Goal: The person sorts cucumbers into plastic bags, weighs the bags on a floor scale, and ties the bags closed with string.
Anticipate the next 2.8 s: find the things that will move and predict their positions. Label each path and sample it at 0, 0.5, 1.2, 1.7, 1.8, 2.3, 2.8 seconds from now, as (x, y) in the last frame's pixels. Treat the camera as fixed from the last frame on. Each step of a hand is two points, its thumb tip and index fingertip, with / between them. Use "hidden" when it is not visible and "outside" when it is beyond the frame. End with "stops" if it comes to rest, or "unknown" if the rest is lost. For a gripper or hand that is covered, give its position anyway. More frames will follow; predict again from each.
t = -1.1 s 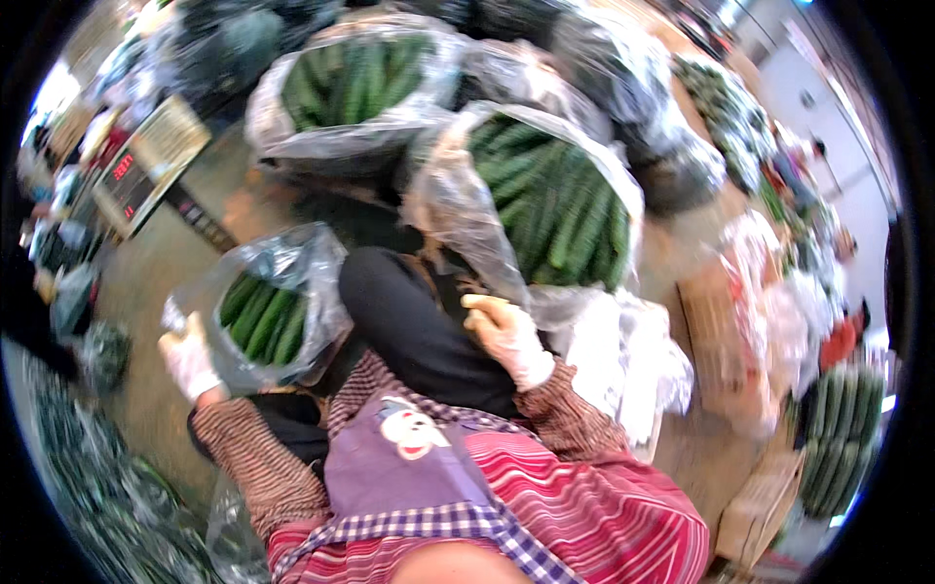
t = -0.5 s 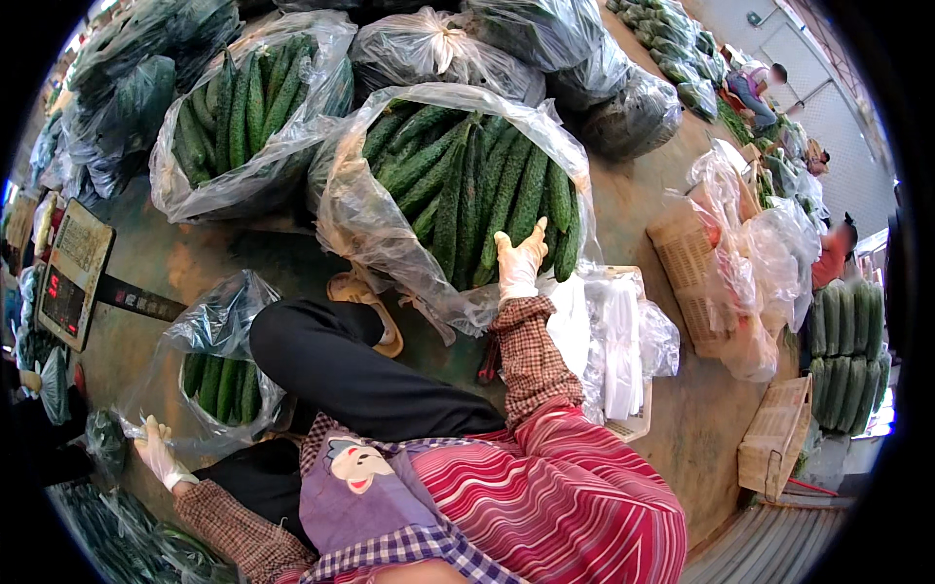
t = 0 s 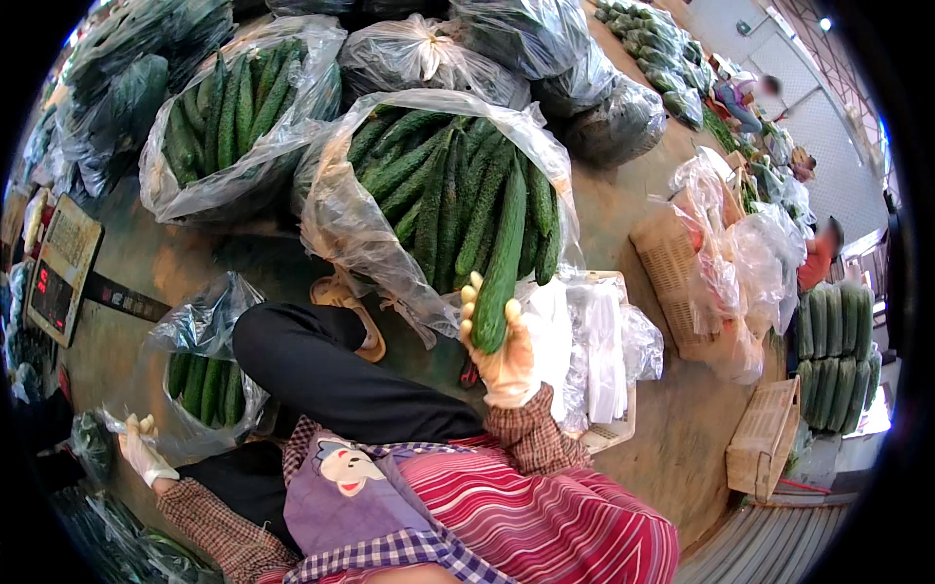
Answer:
small clear plastic bag of cucumbers: (202, 374) (181, 384) (182, 382) (203, 366) (206, 367) (203, 370) (197, 364)
long green cucumber: (501, 255) (269, 243) (182, 370) hidden hidden hidden hidden
bunch of three green cucumbers: (454, 209) (454, 209) (454, 209) (454, 209) (445, 188) (514, 186) (473, 195)
left hand: (127, 417)/(131, 418) (124, 413)/(122, 382) (112, 440)/(115, 413) (114, 416)/(116, 395) (113, 417)/(115, 396) (111, 426)/(117, 409) (101, 389)/(88, 389)
right hand: (515, 301)/(482, 279) (241, 349)/(204, 278) (192, 392)/(187, 377) (415, 194)/(485, 171) (419, 187)/(487, 164) (576, 147)/(570, 104) (559, 151)/(535, 107)

